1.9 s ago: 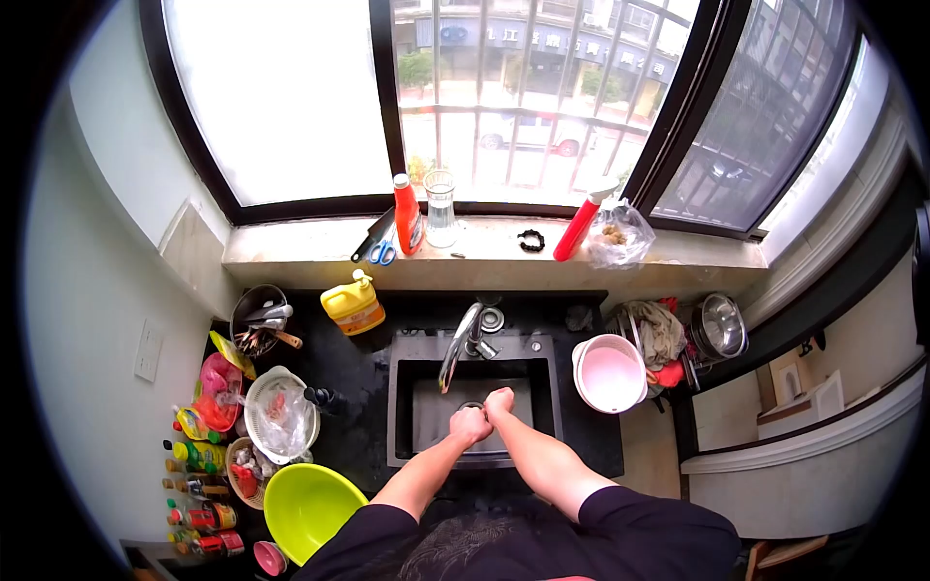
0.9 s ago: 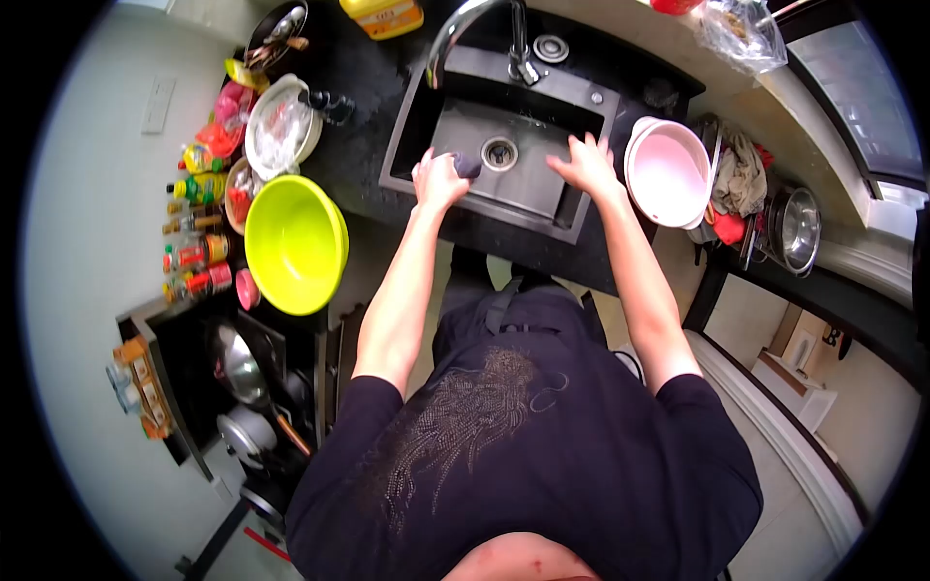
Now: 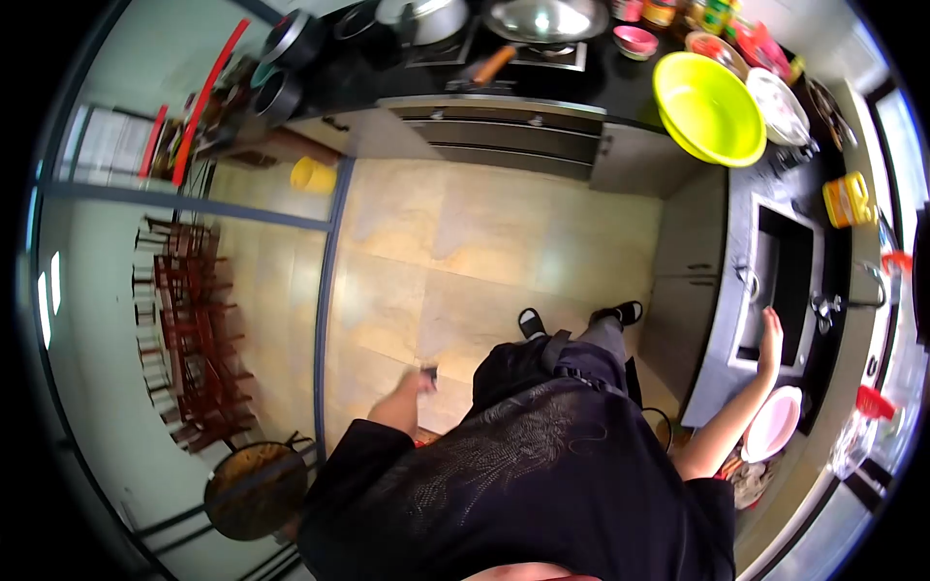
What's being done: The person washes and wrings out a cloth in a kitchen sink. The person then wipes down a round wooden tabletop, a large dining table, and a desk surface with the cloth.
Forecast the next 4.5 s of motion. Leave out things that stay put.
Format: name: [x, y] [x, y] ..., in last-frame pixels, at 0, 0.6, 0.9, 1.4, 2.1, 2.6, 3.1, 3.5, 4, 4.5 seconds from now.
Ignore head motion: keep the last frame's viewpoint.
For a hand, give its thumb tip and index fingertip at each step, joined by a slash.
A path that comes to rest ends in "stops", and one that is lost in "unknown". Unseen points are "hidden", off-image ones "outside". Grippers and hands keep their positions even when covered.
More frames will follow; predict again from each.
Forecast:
dark gray cloth: [429, 376] [391, 371] [309, 349] [233, 332] [201, 346] [185, 359] [179, 391] [188, 415] [173, 408] [183, 410]
left hand: [438, 369]/[440, 370] [399, 377]/[395, 379] [318, 347]/[311, 348] [232, 330]/[231, 332] [198, 347]/[201, 344] [185, 368]/[186, 371] [175, 404]/[175, 405] [174, 417]/[174, 419] [168, 412]/[170, 415] [188, 416]/[190, 420]
right hand: [765, 313]/[767, 305] [474, 220]/[484, 214] [343, 230]/[346, 225] [236, 331]/[237, 329] [199, 343]/[204, 343] [181, 350]/[186, 350] [181, 375]/[182, 380] [193, 399]/[199, 399] [176, 406]/[178, 407] [172, 412]/[175, 413]

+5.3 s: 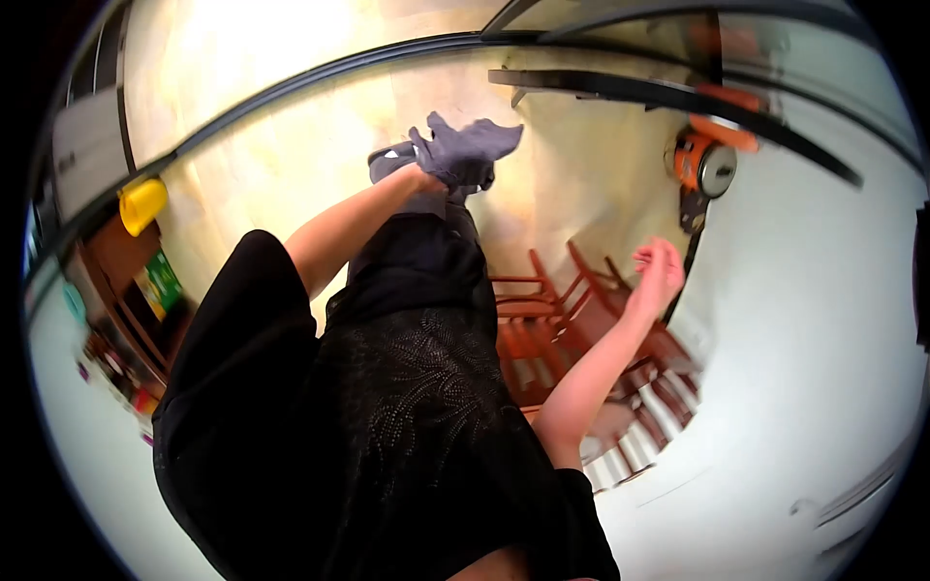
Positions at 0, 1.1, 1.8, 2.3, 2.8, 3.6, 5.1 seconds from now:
dark gray cloth: [465, 151] [485, 80] [694, 117] [849, 170] [854, 179] [843, 162] [843, 160]
left hand: [476, 157]/[478, 148] [487, 68]/[475, 61] [704, 92]/[713, 77] [854, 157]/[861, 155] [857, 166]/[863, 159] [842, 169]/[839, 161] [850, 158]/[837, 145]
right hand: [658, 240]/[654, 239] [751, 70]/[746, 73] [819, 262]/[822, 251] [820, 250]/[823, 241] [839, 214]/[839, 203] [855, 201]/[854, 196] [846, 180]/[843, 177]

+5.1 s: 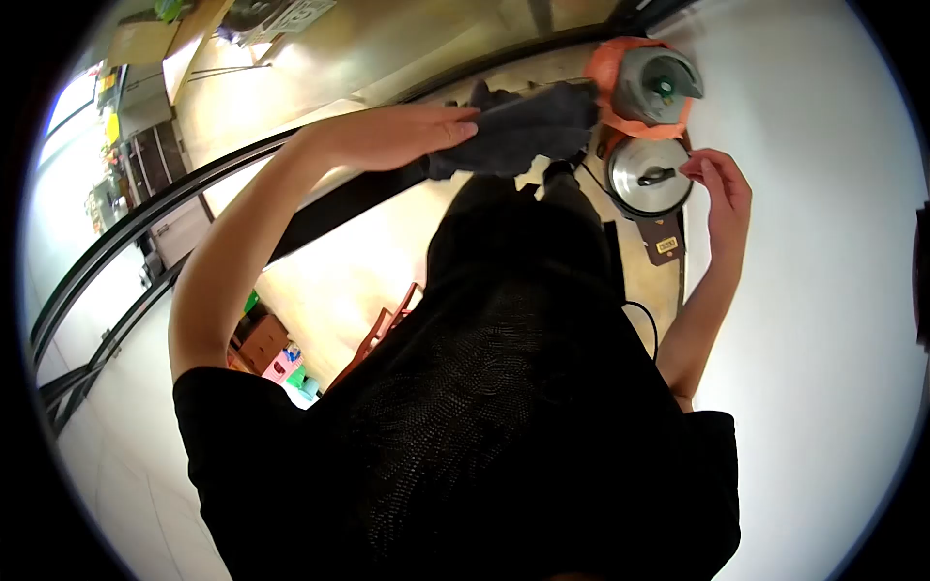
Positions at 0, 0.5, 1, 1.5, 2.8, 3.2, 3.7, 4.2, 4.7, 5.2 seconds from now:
dark gray cloth: [519, 129] [267, 227] [224, 250] [390, 142] [671, 279] [545, 415] [503, 459] [477, 484] [497, 487] [546, 484]
left hand: [467, 129]/[467, 109] [219, 253]/[239, 237] [207, 274]/[218, 264] [312, 177]/[328, 169] [648, 281]/[651, 278] [526, 416]/[530, 423] [514, 456]/[516, 455] [478, 491]/[477, 493] [493, 495]/[490, 498] [550, 493]/[554, 490]
right hand: [705, 162]/[692, 153] [615, 99]/[601, 96] [672, 101]/[661, 90] [741, 184]/[735, 173] [648, 350]/[649, 335] [553, 405]/[565, 385] [524, 399]/[521, 380] [496, 480]/[510, 474] [493, 478]/[504, 478] [539, 483]/[540, 477]

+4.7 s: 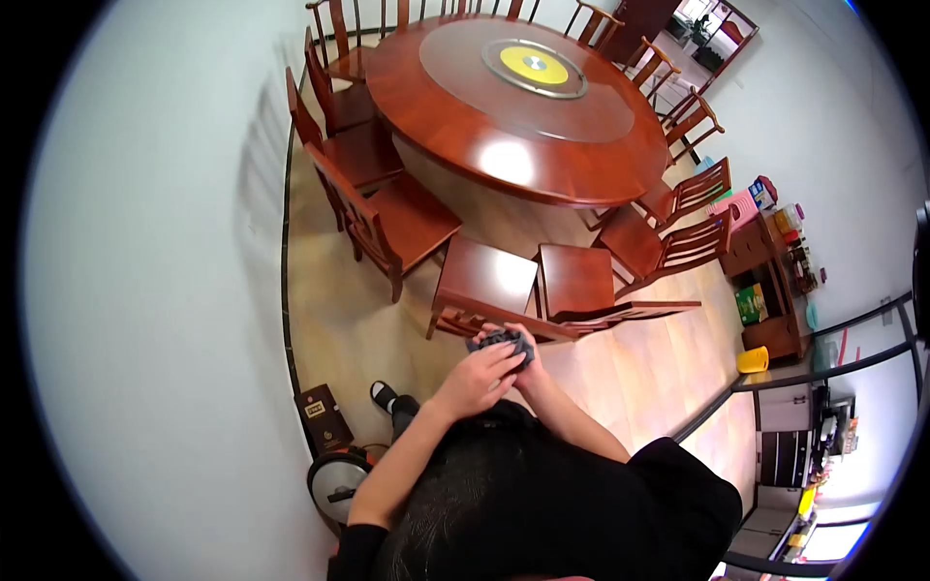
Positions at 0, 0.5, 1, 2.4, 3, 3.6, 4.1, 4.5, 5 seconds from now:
dark gray cloth: [503, 344] [408, 343] [394, 260] [458, 179] [492, 123] [452, 101] [520, 133] [450, 118] [517, 150]
left hand: [512, 379]/[520, 360] [397, 356]/[392, 340] [390, 266]/[388, 255] [341, 137]/[341, 138] [353, 140]/[355, 139] stops
right hand: [510, 325]/[490, 330] [422, 307]/[423, 324] [400, 235]/[396, 243] [456, 176]/[463, 178] [487, 130]/[501, 124] [445, 102]/[451, 97] [514, 133]/[522, 130] [443, 121]/[448, 113] [515, 156]/[517, 148]

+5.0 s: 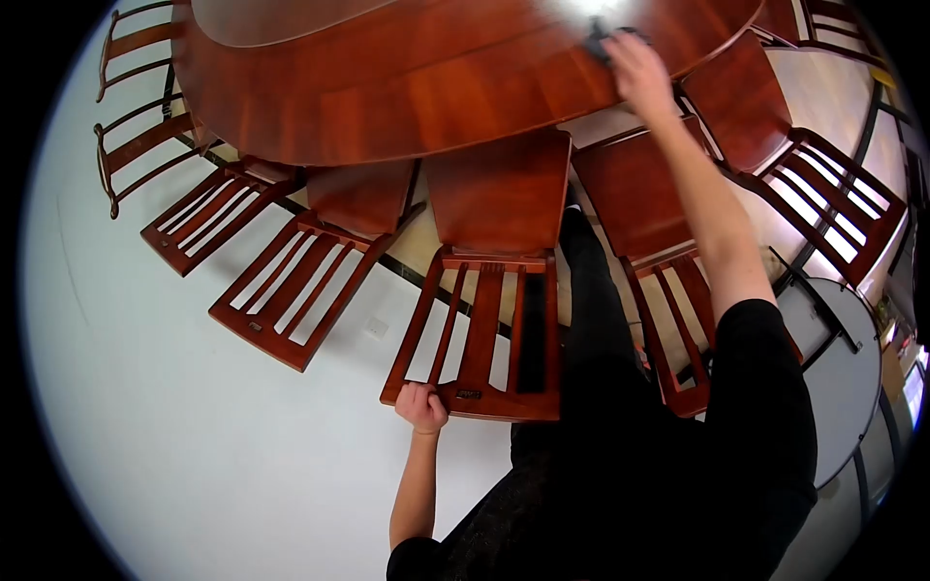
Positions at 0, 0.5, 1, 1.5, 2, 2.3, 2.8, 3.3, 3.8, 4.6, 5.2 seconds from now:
dark gray cloth: [610, 44] [547, 4] [397, 67] outside [722, 22] [651, 49] [526, 271] [601, 358] [650, 432] [746, 467] [820, 459]
left hand: [430, 393]/[435, 392] [429, 391]/[433, 390] [431, 393]/[435, 391] [441, 389]/[445, 389] [438, 391]/[443, 391] [435, 394]/[442, 396] [426, 412]/[433, 411] [421, 435]/[426, 434] [425, 441]/[431, 439] [730, 516]/[735, 512] [816, 462]/[817, 453]
right hand: [617, 61]/[609, 42] outside [403, 86]/[386, 70] outside [708, 31]/[717, 18] [637, 64]/[639, 38] [544, 266]/[536, 252] [612, 358]/[612, 347] [664, 434]/[667, 424] [757, 469]/[761, 460] [819, 466]/[833, 448]

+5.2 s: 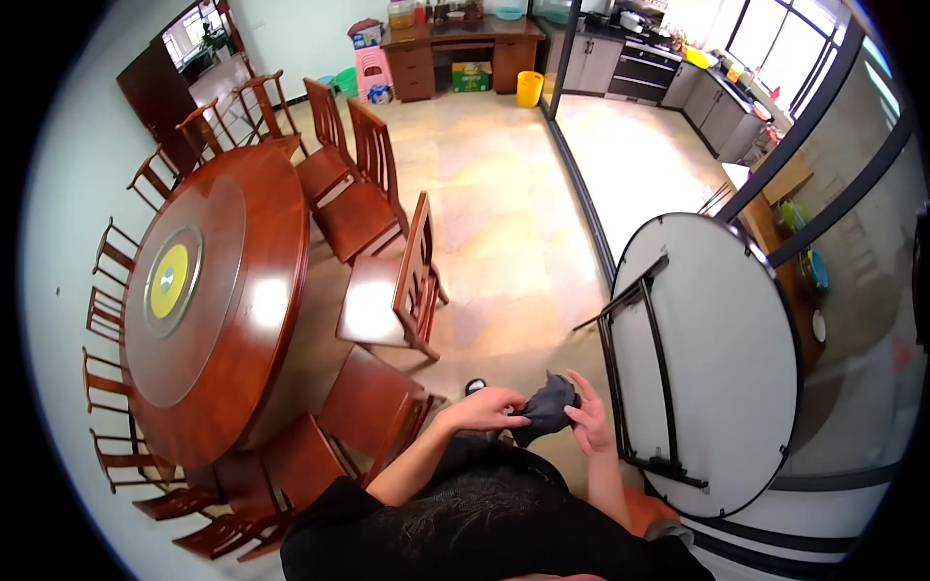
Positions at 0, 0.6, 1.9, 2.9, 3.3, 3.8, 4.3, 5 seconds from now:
dark gray cloth: [546, 408] [545, 241] [459, 47] [420, 21] [416, 25] [411, 11] [397, 22] [393, 26]
left hand: [526, 419]/[514, 413] [519, 207]/[507, 211] [457, 41]/[456, 42] [416, 11]/[415, 12] [407, 18]/[403, 19] [399, 9]/[396, 10] [384, 27]/[382, 28] [395, 26]/[397, 24]
right hand: [567, 410]/[570, 372] [596, 244]/[596, 233] [483, 80]/[473, 84] [422, 28]/[418, 32] [435, 25]/[433, 27] [425, 5]/[425, 7] [416, 24]/[416, 26] [427, 22]/[426, 24]

